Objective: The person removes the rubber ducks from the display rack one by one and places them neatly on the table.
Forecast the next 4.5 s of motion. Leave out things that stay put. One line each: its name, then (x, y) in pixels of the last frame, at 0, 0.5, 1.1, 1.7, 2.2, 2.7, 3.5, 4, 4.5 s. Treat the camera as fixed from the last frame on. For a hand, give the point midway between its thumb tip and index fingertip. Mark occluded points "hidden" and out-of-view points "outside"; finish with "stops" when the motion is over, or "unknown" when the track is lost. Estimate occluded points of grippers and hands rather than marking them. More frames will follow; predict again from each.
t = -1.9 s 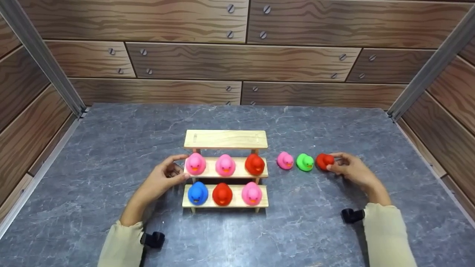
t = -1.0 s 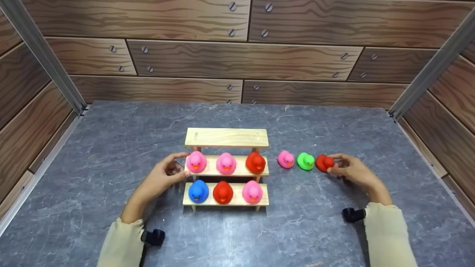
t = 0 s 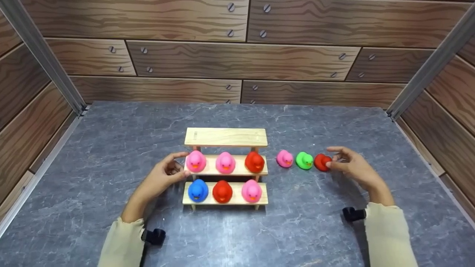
right hand: (331, 159) (322, 156) (309, 158) (296, 162) (291, 164) (280, 163) (266, 164) (262, 165) (263, 166)

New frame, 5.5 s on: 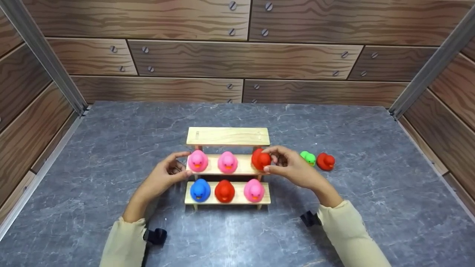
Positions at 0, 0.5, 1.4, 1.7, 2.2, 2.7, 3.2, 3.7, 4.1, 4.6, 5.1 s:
red rubber duck: (261, 159) (272, 160) (290, 168) (292, 171) (292, 174) stops
right hand: (269, 165) (281, 166) (299, 172) (300, 174) (299, 179) (298, 181) (299, 181) (299, 180) (299, 179) stops

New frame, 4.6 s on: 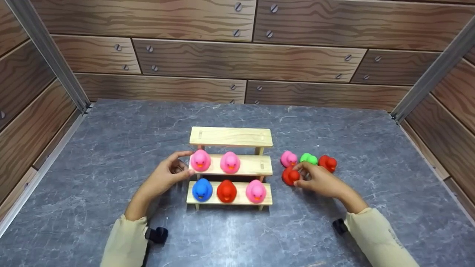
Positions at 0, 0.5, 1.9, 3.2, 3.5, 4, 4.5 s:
right hand: (300, 180) (299, 179) (290, 167) (262, 165) (258, 164) (248, 166) (239, 166)

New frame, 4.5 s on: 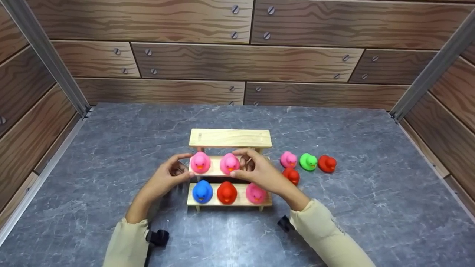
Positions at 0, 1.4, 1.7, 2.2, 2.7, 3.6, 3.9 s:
pink rubber duck: (230, 165) (230, 165) (232, 164) (237, 163) (246, 163) (281, 157) (290, 161)
right hand: (238, 167) (237, 169) (239, 168) (245, 167) (254, 167) (288, 164) (296, 168)

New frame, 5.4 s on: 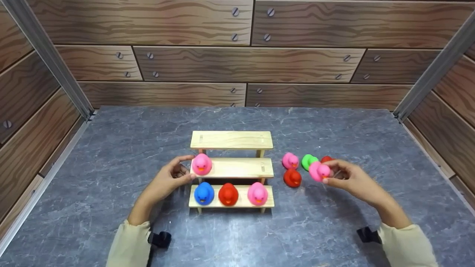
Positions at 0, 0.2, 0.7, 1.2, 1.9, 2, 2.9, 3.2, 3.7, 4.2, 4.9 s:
right hand: (326, 177) (326, 178) (323, 181) (321, 183) (323, 184) (323, 184) (323, 181) (323, 181) (328, 176) (316, 174) (295, 170)

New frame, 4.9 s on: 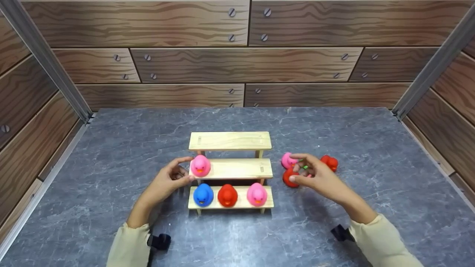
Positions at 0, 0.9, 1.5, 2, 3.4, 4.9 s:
right hand: (295, 170) (261, 170) (239, 173) (229, 172) (213, 170) (213, 170)

